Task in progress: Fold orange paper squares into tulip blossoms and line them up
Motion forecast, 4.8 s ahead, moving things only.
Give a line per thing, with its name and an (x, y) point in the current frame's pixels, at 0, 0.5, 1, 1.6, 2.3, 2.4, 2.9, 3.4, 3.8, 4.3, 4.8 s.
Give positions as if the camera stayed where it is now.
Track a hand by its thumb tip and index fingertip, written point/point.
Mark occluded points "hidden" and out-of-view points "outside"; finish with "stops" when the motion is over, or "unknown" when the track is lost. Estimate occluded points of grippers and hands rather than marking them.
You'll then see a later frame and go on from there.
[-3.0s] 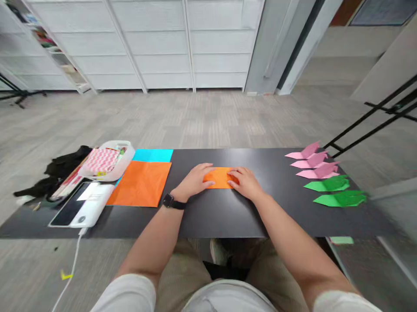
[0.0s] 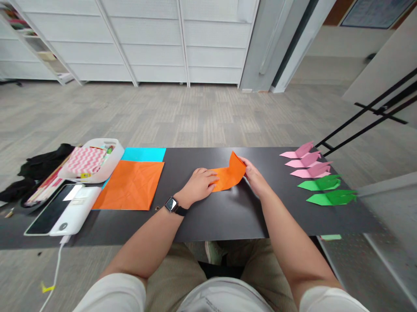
folded orange paper: (228, 177) (229, 173) (227, 177) (216, 178) (216, 177) (216, 178) (215, 177) (215, 177) (217, 178) stops
left hand: (214, 185)/(221, 181) (219, 186)/(231, 181) (214, 186)/(225, 184) (213, 187)/(213, 184) (211, 188)/(210, 186) (211, 188)/(210, 186) (210, 184)/(210, 185) (212, 184)/(211, 182) (210, 187)/(209, 185) (221, 190)/(224, 180) (221, 191)/(222, 184)
right hand: (245, 166)/(235, 158) (236, 170)/(231, 163) (231, 180)/(230, 160) (226, 181)/(217, 166) (218, 185)/(215, 174) (218, 186)/(214, 175) (214, 190)/(212, 176) (214, 188)/(210, 176) (226, 180)/(221, 173) (223, 182)/(220, 178) (225, 173)/(222, 173)

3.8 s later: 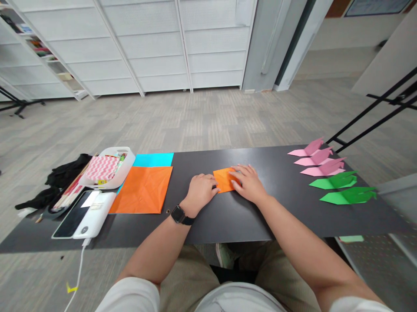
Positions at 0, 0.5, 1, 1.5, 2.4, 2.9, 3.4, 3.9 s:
left hand: (218, 189)/(217, 187) (229, 191)/(232, 182) (229, 192)/(230, 186) (228, 192)/(231, 184) (228, 193)/(230, 184) (228, 194)/(231, 184) (215, 193)/(217, 181) (219, 184)/(222, 173)

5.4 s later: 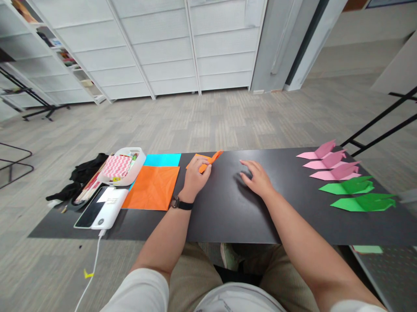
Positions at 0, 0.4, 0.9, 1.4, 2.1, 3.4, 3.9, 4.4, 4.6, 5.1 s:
folded orange paper: (206, 162) (222, 172) (226, 175) stops
left hand: (208, 166)/(209, 166) (229, 182)/(228, 175) (228, 190)/(227, 186) (229, 190)/(230, 190) (229, 190)/(228, 186) (232, 189)/(231, 183) (232, 189)/(231, 184) (232, 189)/(230, 184) (232, 189)/(230, 184) (228, 183)/(231, 180)
right hand: (242, 174)/(238, 161) (242, 178)/(236, 178) (245, 179)/(242, 179) (247, 177)/(243, 175) (244, 175)/(241, 171) (236, 179)/(236, 165) (236, 179)/(242, 163) (244, 171)/(250, 162) (247, 168)/(251, 163) (246, 167)/(244, 165)

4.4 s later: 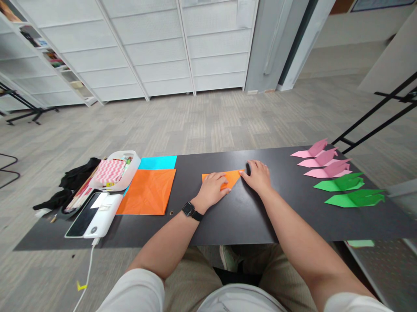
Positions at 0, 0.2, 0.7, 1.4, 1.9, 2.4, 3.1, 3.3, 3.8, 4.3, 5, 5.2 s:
folded orange paper: (225, 179) (225, 178) (226, 177) (226, 176) (226, 177) (224, 178) (220, 176) (220, 175) (220, 164) (226, 175) (230, 177) (227, 174)
left hand: (229, 190)/(228, 185) (229, 190)/(228, 185) (226, 185)/(229, 181) (225, 185)/(229, 182) (225, 185)/(230, 182) (229, 187)/(229, 182) (223, 184)/(223, 183) (223, 182)/(222, 182) (208, 163)/(207, 162) (215, 173)/(213, 165) (227, 191)/(226, 182) (226, 186)/(225, 180)
right hand: (241, 171)/(247, 162) (244, 169)/(248, 163) (243, 168)/(240, 165) (235, 181)/(234, 174) (236, 178)/(235, 173) (239, 181)/(230, 178) (235, 180)/(229, 176) (238, 175)/(232, 175) (245, 166)/(242, 154) (237, 173)/(240, 156) (242, 170)/(241, 160) (246, 173)/(238, 164)

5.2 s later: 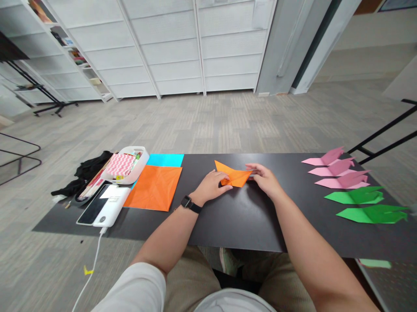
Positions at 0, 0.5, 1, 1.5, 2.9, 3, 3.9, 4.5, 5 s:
left hand: (231, 188)/(231, 182) (230, 187)/(230, 184) (231, 189)/(231, 188) (234, 193)/(234, 190) (233, 192)/(235, 187) stops
right hand: (252, 177)/(245, 167) (246, 180)/(242, 180) (247, 178)/(243, 178) (248, 178)/(243, 176) (248, 173)/(245, 171) (248, 173)/(245, 170) (238, 186)/(245, 165) (251, 177)/(261, 163) (258, 174)/(262, 165)

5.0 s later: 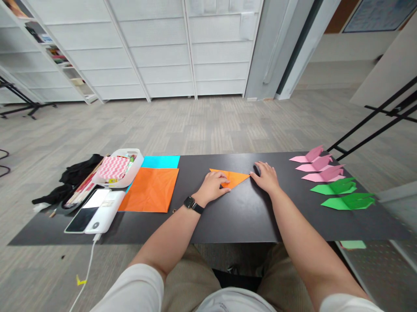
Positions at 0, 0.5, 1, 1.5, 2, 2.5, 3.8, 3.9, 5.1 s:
folded orange paper: (231, 179) (230, 179) (229, 180) (229, 179) (233, 190) (230, 191) stops
left hand: (230, 190)/(230, 184) (232, 193)/(231, 185) (231, 192)/(229, 186) (233, 192)/(229, 185) (229, 201)/(232, 199) (228, 204)/(232, 198) (231, 207)/(233, 203) stops
right hand: (252, 172)/(254, 164) (252, 168)/(252, 164) (252, 167)/(253, 163) (253, 167)/(252, 164) (255, 173)/(252, 168) (243, 191)/(248, 179) (249, 190)/(252, 177) (251, 188)/(253, 177) (238, 190)/(235, 188)

